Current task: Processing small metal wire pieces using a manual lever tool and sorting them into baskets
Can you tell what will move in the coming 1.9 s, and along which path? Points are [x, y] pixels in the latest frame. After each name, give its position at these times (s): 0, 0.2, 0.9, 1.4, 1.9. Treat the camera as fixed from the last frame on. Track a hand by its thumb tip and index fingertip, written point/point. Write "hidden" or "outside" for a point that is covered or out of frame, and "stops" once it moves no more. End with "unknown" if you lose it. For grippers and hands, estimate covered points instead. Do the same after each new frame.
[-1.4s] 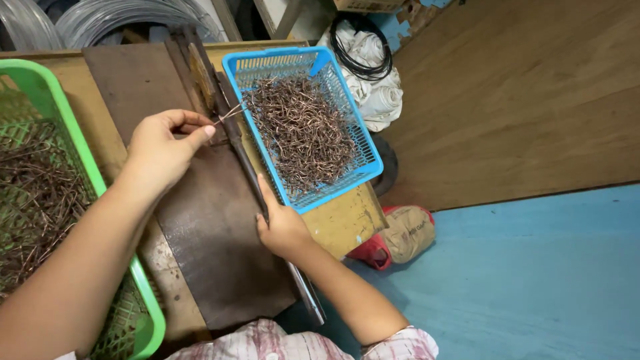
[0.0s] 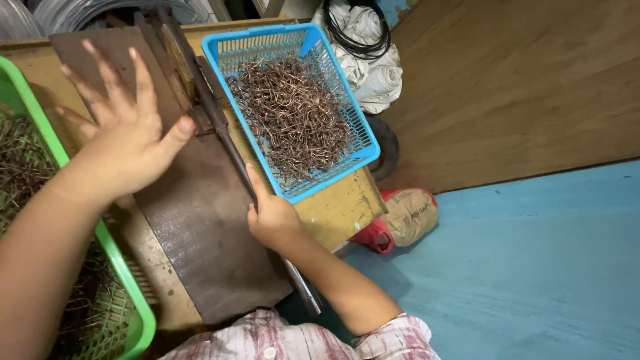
left hand: [199, 121]/[137, 52] [200, 133]/[144, 81] [115, 202]/[52, 159] [84, 220]/outside [83, 230]/[51, 196]
right hand: [252, 208]/[251, 165] [252, 208]/[251, 165] [252, 207]/[250, 162] [258, 193]/[258, 150] [257, 191]/[257, 147]

